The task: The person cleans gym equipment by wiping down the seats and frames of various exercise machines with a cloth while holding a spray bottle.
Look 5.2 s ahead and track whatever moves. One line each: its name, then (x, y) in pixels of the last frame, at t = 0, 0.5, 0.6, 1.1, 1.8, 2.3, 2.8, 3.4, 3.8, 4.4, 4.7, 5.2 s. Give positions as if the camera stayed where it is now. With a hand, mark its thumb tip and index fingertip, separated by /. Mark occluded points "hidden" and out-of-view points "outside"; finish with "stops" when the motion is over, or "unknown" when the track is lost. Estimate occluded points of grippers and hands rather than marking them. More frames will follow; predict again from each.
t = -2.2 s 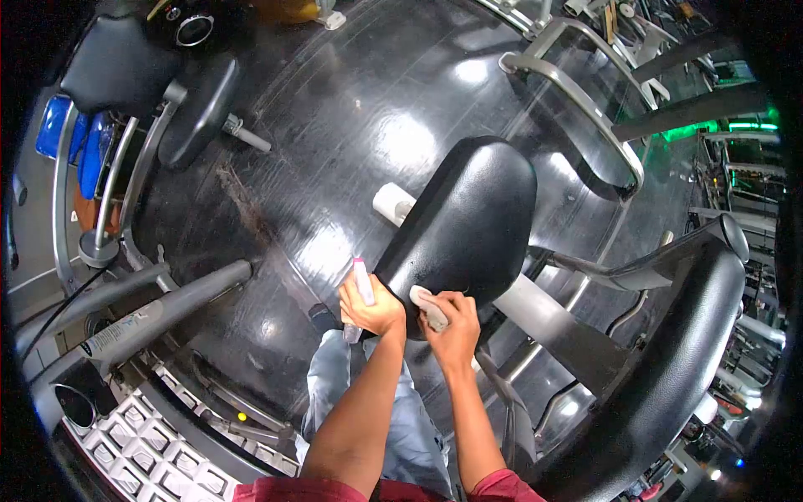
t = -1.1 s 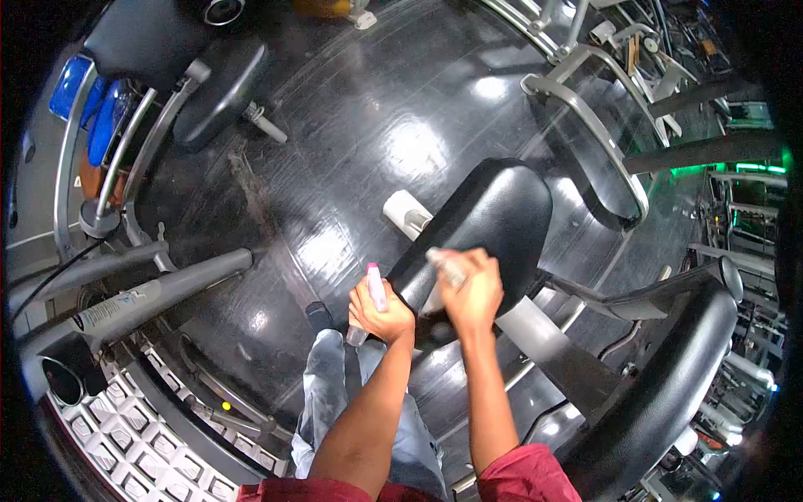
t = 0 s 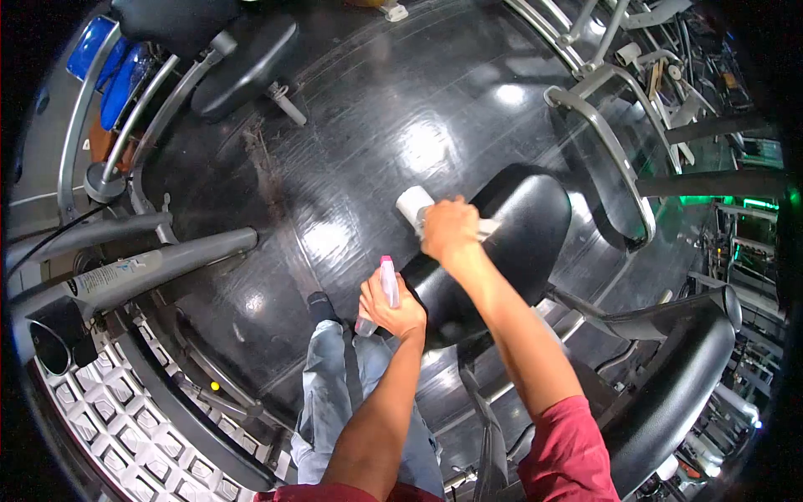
clear spray bottle with pink nozzle: (383, 295) (364, 301) (351, 309) (371, 351) (389, 325) (413, 308) (407, 296) stops
beige cleaning cloth: (462, 226) (450, 247) (429, 273) (420, 306) (450, 319) (467, 335) (471, 335) (464, 339) (433, 347) (405, 342) (417, 340) (388, 329)
left hand: (397, 272)/(386, 268) (370, 281)/(367, 277) (354, 289)/(355, 286) (377, 337)/(380, 343) (420, 262)/(427, 288) (480, 262)/(461, 287) (470, 252)/(451, 271) (474, 252)/(451, 275) (476, 256)/(450, 279) (477, 256)/(450, 280) (476, 253)/(451, 281) (478, 260)/(450, 285)
right hand: (427, 236)/(435, 222) (425, 252)/(437, 237) (409, 276)/(418, 261) (424, 303)/(421, 285) (449, 311)/(454, 301) (464, 329)/(474, 318) (466, 330)/(479, 322) (471, 332)/(477, 335) (447, 342)/(447, 344) (433, 344)/(425, 338) (447, 338)/(441, 328) (419, 334)/(412, 327)

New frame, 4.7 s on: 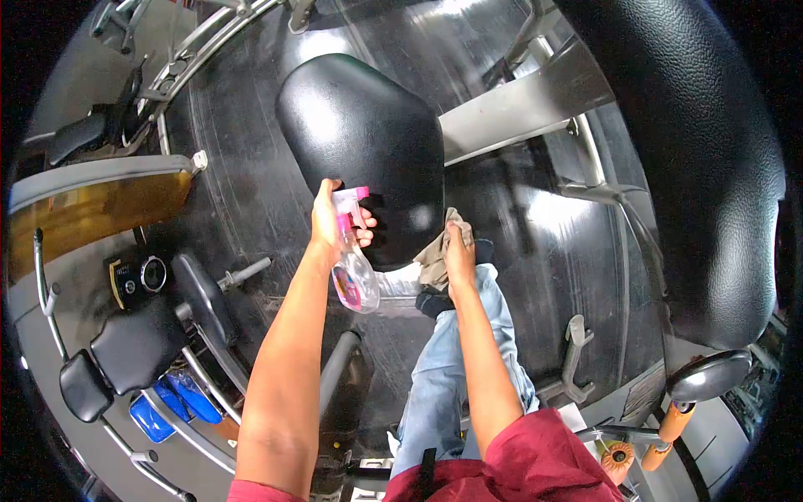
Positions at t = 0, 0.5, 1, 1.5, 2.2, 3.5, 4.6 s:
clear spray bottle with pink nozzle: (353, 252) (354, 253) (354, 255) (355, 260) (347, 381) (366, 432) (255, 475)
beige cleaning cloth: (443, 251) (421, 274) (389, 316) (408, 272) (433, 278) (425, 255) (245, 332)
left hand: (333, 174)/(361, 204) (338, 175)/(364, 207) (335, 175)/(368, 207) (329, 185)/(365, 213) (304, 346)/(342, 349) (317, 405)/(354, 397) (187, 447)/(210, 434)
right hand: (451, 219)/(447, 217) (437, 247)/(438, 246) (397, 285)/(411, 279) (404, 273)/(406, 259) (431, 287)/(418, 276) (417, 269)/(403, 266) (182, 213)/(157, 296)

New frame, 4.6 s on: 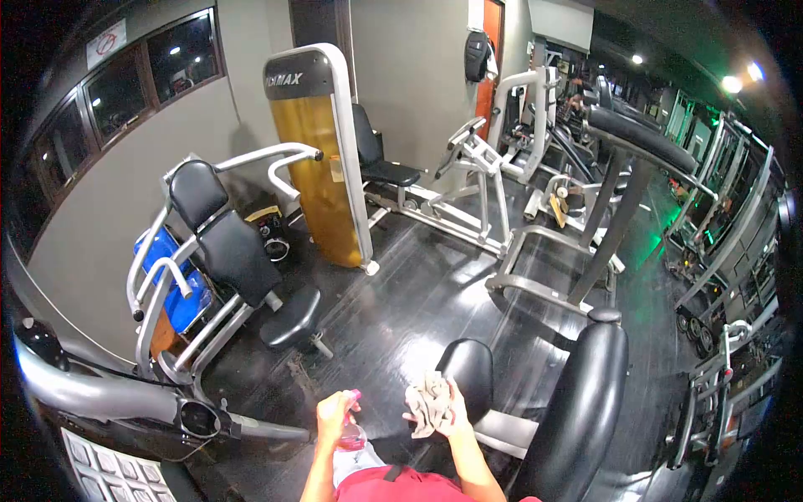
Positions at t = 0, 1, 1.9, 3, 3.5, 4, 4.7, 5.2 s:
clear spray bottle with pink nozzle: (351, 424) (290, 301) (362, 199) (367, 140) (359, 120) (335, 111) (335, 102) (366, 95)
beige cleaning cloth: (430, 404) (388, 317) (415, 203) (409, 152) (398, 124) (380, 130) (346, 114) (346, 119)
left hand: (349, 390)/(357, 399) (304, 276)/(304, 291) (369, 184)/(371, 192) (368, 135)/(369, 138) (355, 117)/(356, 119) (335, 108)/(336, 111) (343, 98)/(341, 102) (367, 92)/(369, 96)
right hand: (451, 374)/(423, 373) (395, 301)/(382, 301) (416, 191)/(410, 196) (407, 149)/(406, 150) (396, 121)/(394, 122) (377, 126)/(373, 130) (345, 112)/(350, 114) (349, 116)/(351, 118)

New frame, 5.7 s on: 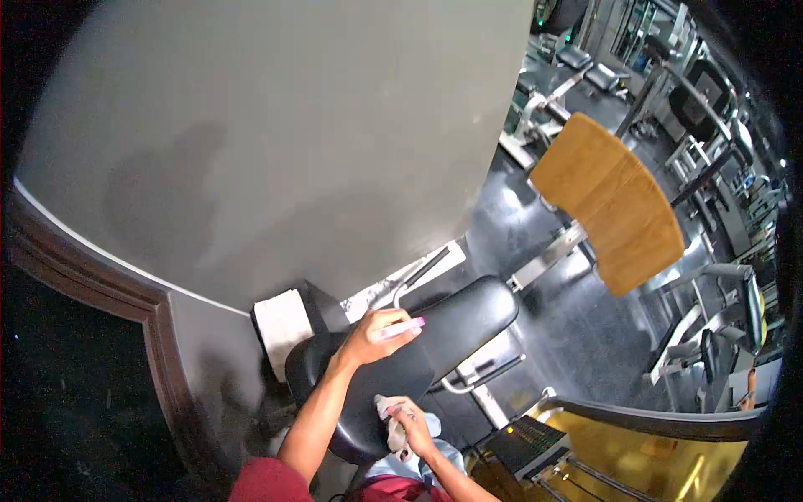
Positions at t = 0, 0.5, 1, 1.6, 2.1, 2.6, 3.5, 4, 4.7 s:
clear spray bottle with pink nozzle: (395, 331) (392, 327) (370, 328) (261, 398) (273, 424) (290, 423) (295, 414) stops
beige cleaning cloth: (395, 424) (399, 420) (407, 418) (371, 428) (321, 408) (299, 335) (311, 332) (296, 375) (311, 403)
left hand: (418, 328)/(413, 323) (412, 328)/(410, 314) (386, 322)/(384, 323) (277, 376)/(285, 383) (281, 410)/(285, 414) (309, 418)/(296, 411) (313, 407)/(299, 402) (309, 408)/(299, 405) (303, 402)/(298, 402)
right hand: (390, 408)/(387, 402) (398, 400)/(385, 398) (407, 396)/(393, 395) (359, 416)/(357, 401) (316, 402)/(308, 383) (294, 337)/(311, 327) (293, 330)/(305, 317) (296, 378)/(296, 362) (310, 405)/(306, 388)

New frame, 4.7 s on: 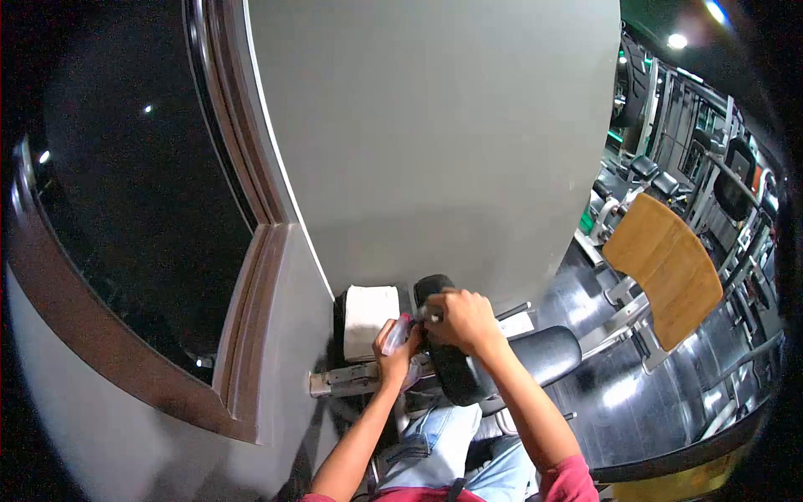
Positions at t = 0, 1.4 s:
beige cleaning cloth: (432, 316) (448, 341)
right hand: (431, 316)/(434, 300) (449, 340)/(454, 325)

